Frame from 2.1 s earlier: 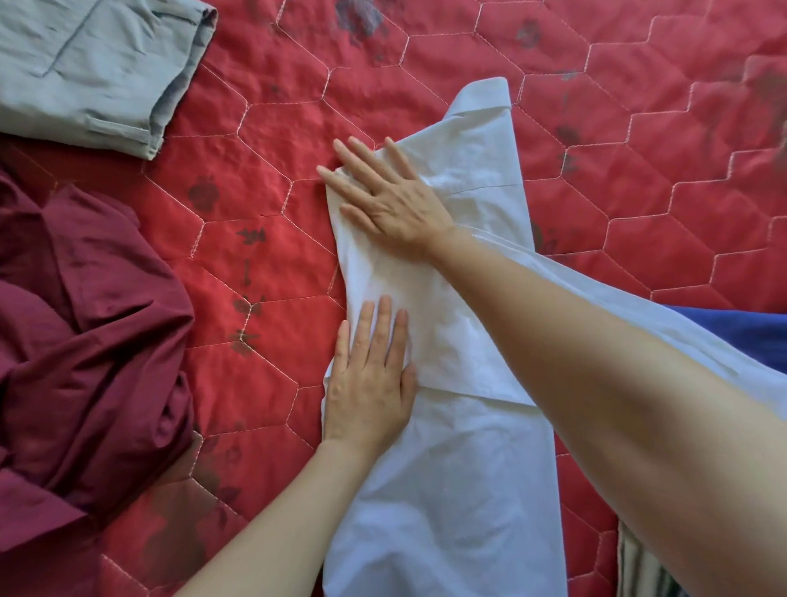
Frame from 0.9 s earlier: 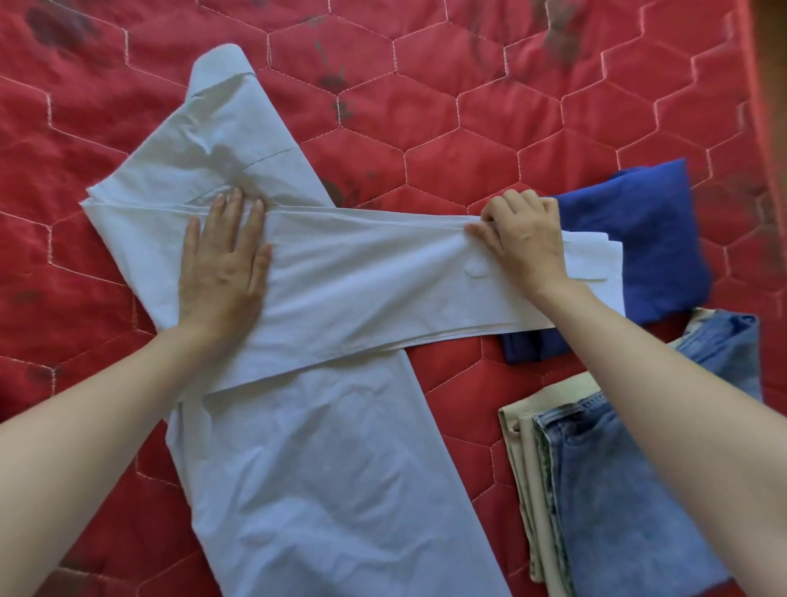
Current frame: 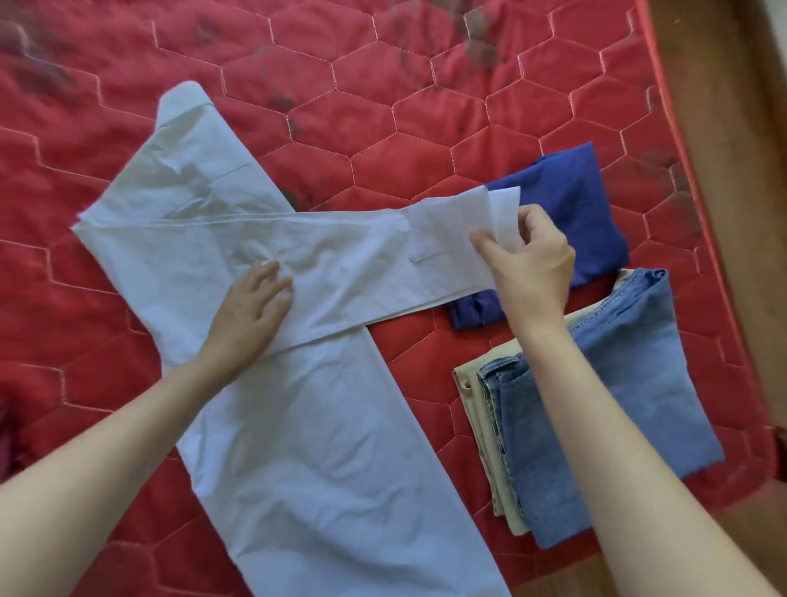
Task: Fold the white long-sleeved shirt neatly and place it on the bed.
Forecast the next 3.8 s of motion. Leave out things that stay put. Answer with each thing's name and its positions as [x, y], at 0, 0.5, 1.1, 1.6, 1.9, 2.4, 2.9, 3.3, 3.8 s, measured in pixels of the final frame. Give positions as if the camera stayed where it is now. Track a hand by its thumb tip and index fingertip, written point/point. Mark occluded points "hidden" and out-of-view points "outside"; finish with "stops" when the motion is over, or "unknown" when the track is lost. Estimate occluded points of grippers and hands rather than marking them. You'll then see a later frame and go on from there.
white long-sleeved shirt: [301, 332] [277, 368] [272, 384] [283, 358] [282, 370] [278, 390] [282, 414] [290, 437] [299, 477]
left hand: [291, 290]/[291, 279] [257, 410]/[249, 401] [201, 468]/[198, 472] [275, 388]/[265, 345] [264, 417]/[251, 378] [263, 577]/[258, 529] outside outside outside
right hand: [476, 232]/[494, 231] [262, 417]/[273, 395] [312, 315]/[325, 274] [279, 268]/[280, 228] [326, 355]/[324, 317] [432, 436]/[395, 405] [436, 538]/[435, 479] [467, 560]/[466, 530] [479, 579]/[473, 578]

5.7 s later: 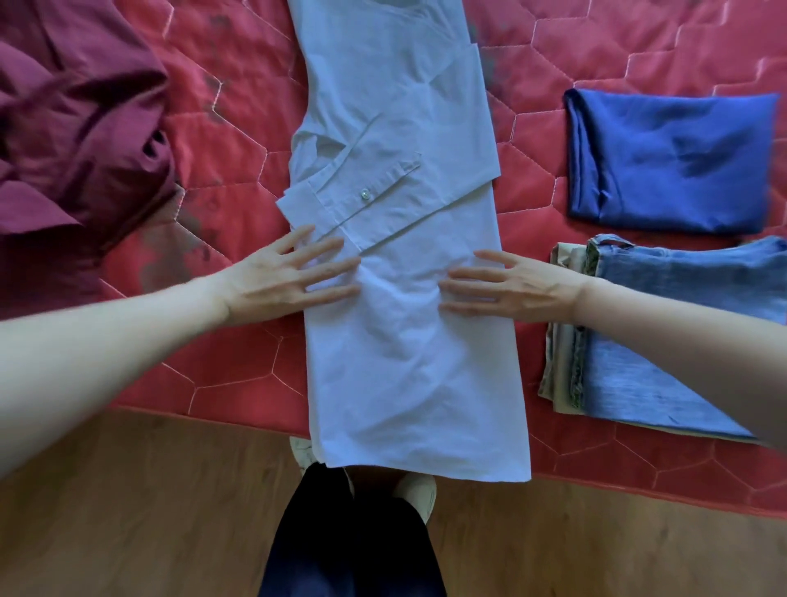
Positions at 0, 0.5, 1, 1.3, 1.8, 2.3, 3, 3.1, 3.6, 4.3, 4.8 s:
white long-sleeved shirt: hidden [388, 240] [340, 115] [326, 109] [325, 107] [346, 157] [355, 161] [345, 166] [351, 163] [341, 122] [350, 160]

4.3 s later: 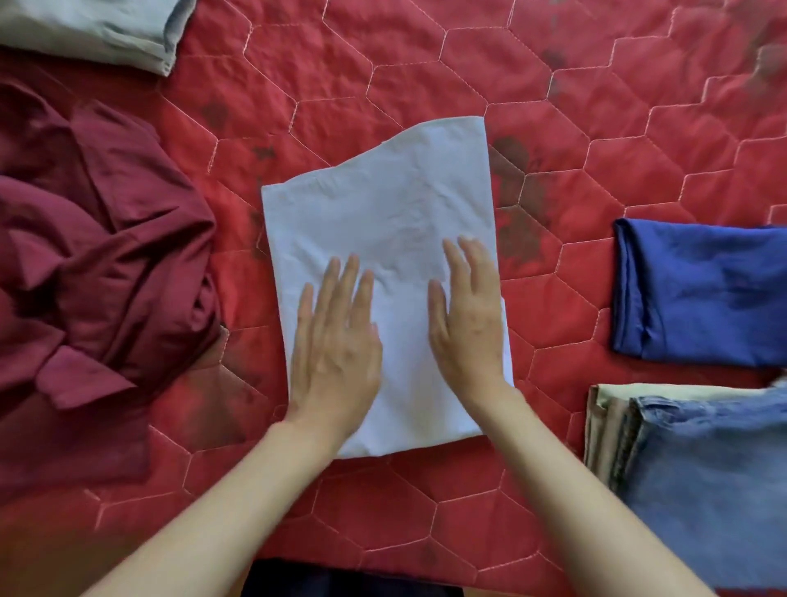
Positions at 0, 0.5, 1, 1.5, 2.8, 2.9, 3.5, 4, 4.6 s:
white long-sleeved shirt: [391, 289] [392, 294] [392, 303] [393, 301] [397, 303] [397, 304] [392, 296] [396, 305] [388, 217]
left hand: [365, 326]/[361, 272] [350, 438]/[343, 385] [311, 453]/[298, 446] [313, 438]/[306, 436] [341, 230]/[342, 193] [334, 230]/[330, 189] [342, 464]/[357, 397] [311, 429]/[337, 411] [280, 175]/[273, 123]
right hand: [440, 282]/[452, 246] [459, 395]/[464, 355] [510, 422]/[514, 417] [505, 414]/[507, 408] [447, 220]/[455, 183] [463, 222]/[471, 184] [452, 430]/[445, 373] [508, 403]/[484, 400] [464, 151]/[476, 118]

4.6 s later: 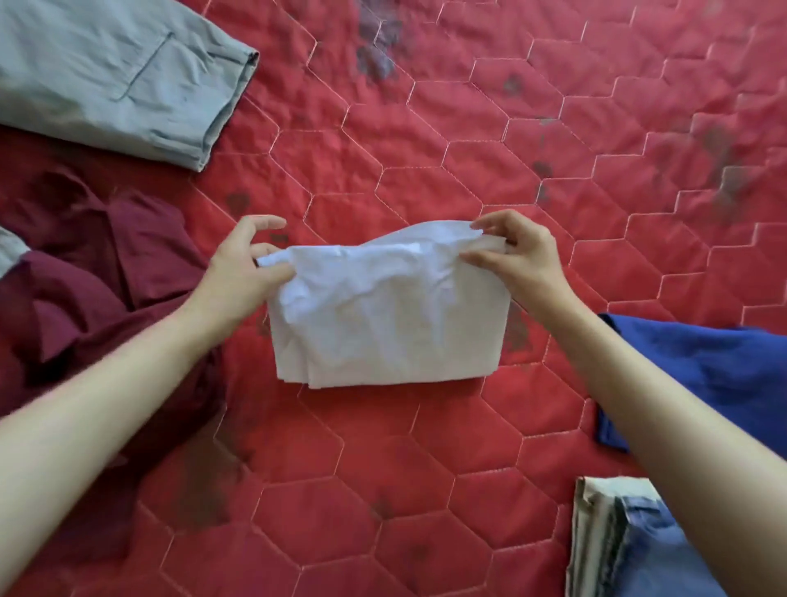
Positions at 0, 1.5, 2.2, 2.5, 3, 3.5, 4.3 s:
white long-sleeved shirt: [387, 310] [382, 295] [380, 292] [377, 284] [408, 336] [671, 348] [656, 377]
left hand: [293, 270]/[291, 223] [348, 269]/[339, 234] [318, 297]/[297, 259] [324, 270]/[303, 230] [363, 335]/[342, 288] [695, 363]/[675, 309] [678, 389]/[653, 350]
right hand: [460, 256]/[471, 231] [398, 253]/[416, 221] [443, 303]/[465, 270] [426, 288]/[451, 247] [467, 345]/[496, 302] outside [759, 404]/outside

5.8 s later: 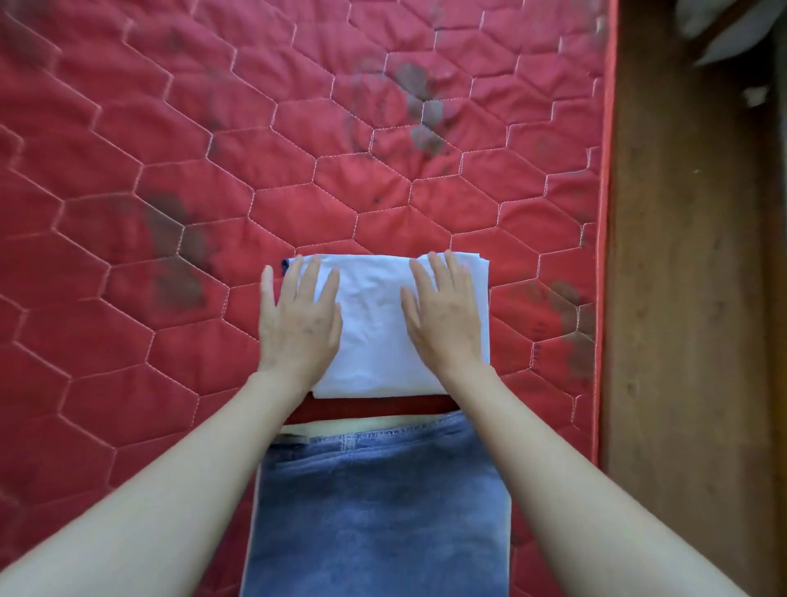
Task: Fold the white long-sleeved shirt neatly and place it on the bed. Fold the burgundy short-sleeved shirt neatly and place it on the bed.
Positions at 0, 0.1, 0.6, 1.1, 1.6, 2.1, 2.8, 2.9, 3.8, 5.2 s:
burgundy short-sleeved shirt: outside outside outside outside outside outside outside outside [74, 346] outside
left hand: [324, 307]/[323, 276] [286, 310]/[292, 276] outside outside outside unknown
right hand: [410, 285]/[419, 262] [379, 291]/[387, 271] [64, 348]/[79, 317] outside outside unknown

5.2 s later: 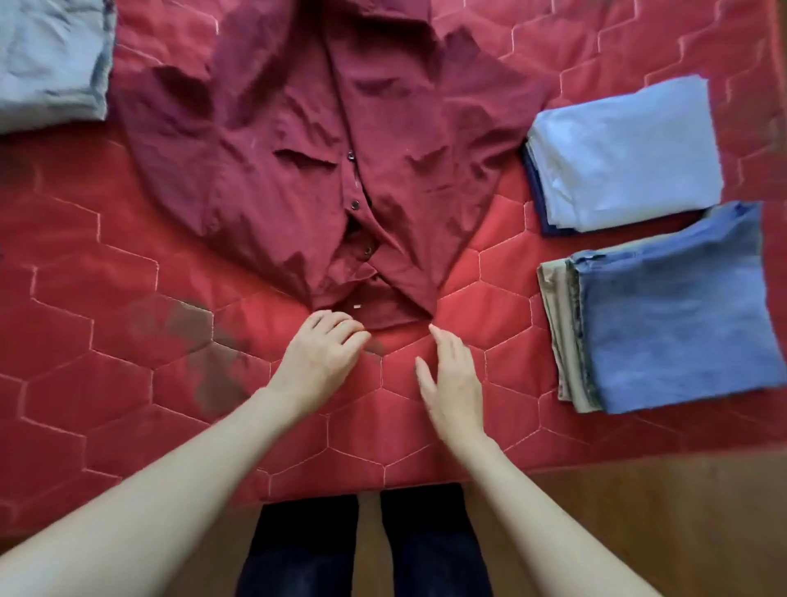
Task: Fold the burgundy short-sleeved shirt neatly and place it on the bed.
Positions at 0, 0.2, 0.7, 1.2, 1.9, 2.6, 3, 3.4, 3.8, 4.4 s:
burgundy short-sleeved shirt: [338, 154] [342, 148] [359, 129] [389, 107] hidden hidden hidden hidden hidden hidden
left hand: [352, 341]/[359, 338] [403, 293]/[422, 285] [450, 295]/[460, 291] outside unknown
right hand: [419, 359]/[430, 327] [420, 332]/[438, 319] [353, 320]/[379, 328] [512, 180]/[517, 181] unknown

